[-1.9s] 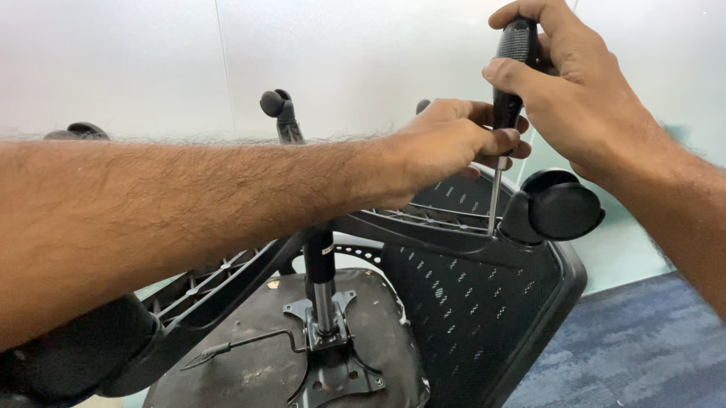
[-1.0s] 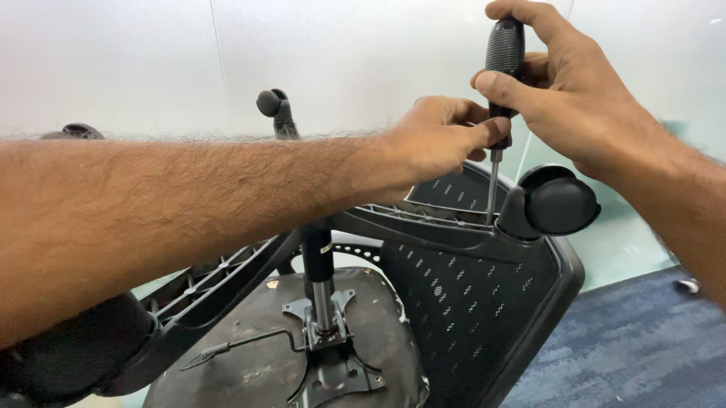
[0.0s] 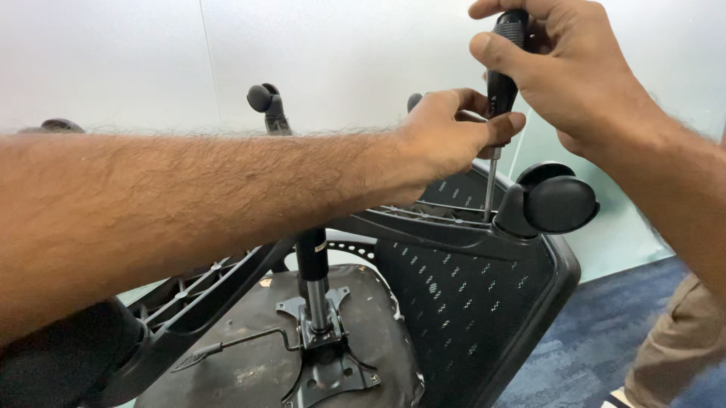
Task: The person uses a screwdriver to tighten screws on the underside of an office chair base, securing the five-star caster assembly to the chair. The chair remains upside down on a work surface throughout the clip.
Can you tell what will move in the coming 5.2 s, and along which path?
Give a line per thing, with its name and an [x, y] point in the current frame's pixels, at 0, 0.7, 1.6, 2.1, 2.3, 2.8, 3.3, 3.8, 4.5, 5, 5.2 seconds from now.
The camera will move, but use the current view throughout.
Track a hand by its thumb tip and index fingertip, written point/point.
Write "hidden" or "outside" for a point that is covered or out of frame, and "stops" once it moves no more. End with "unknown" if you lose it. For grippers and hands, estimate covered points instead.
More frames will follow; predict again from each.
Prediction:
black-handled screwdriver: [500, 102] [504, 102] [499, 104] [502, 101] [504, 105] [501, 102] [502, 100] [494, 100] [499, 99] [501, 114] [494, 116]
left hand: [521, 120]/[502, 127] [510, 112]/[513, 118] [518, 114]/[505, 124] [519, 121]/[498, 130] [505, 122]/[507, 134] [516, 121]/[513, 120] [512, 120]/[500, 118] [520, 135]/[483, 132] [515, 119]/[508, 137] [515, 123]/[496, 136] [504, 128]/[483, 131]
right hand: [482, 46]/[478, 28] [506, 31]/[486, 17] [491, 55]/[482, 17] [487, 57]/[488, 26] [500, 53]/[482, 22] [498, 46]/outside [491, 56]/[490, 29] [483, 60]/[484, 16] [498, 63]/[497, 19] [499, 66]/[493, 32] [483, 81]/[490, 39]

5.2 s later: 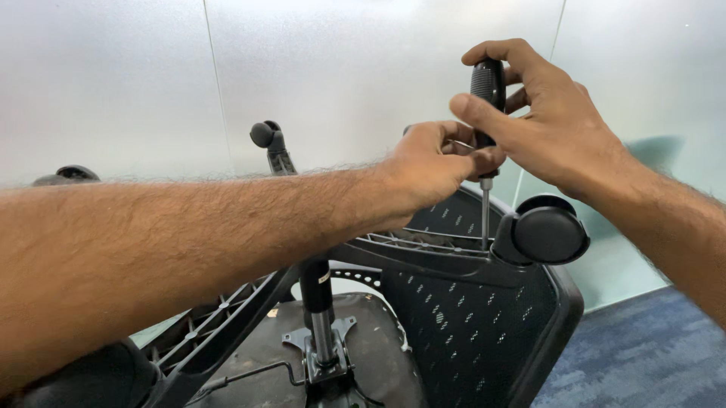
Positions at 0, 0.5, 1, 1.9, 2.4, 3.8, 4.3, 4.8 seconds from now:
black-handled screwdriver: [487, 142] [478, 142] [479, 146] [485, 140] [485, 144] [420, 106] [374, 130] [363, 144]
left hand: [496, 153]/[477, 155] [474, 172]/[471, 157] [486, 165]/[478, 165] [505, 156]/[488, 161] [506, 207]/[470, 202] [381, 297]/[363, 281] [339, 336]/[332, 309] [361, 175]/[331, 145]
right hand: [473, 110]/[479, 70] [445, 127]/[462, 63] [444, 128]/[464, 68] [471, 94]/[459, 59] [476, 111]/[463, 63] [427, 49]/[425, 45] [371, 103]/[378, 59] [353, 111]/[352, 81]

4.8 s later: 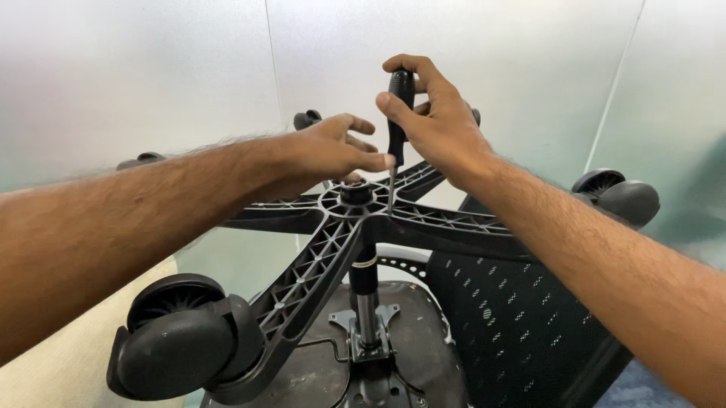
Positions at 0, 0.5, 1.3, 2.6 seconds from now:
left hand: [392, 165]/[367, 134] [401, 134]/[388, 133] [411, 143]/[408, 149] [410, 152]/[405, 144]
right hand: [388, 99]/[389, 69] [390, 98]/[397, 58] [384, 103]/[397, 73] [397, 117]/[383, 113]

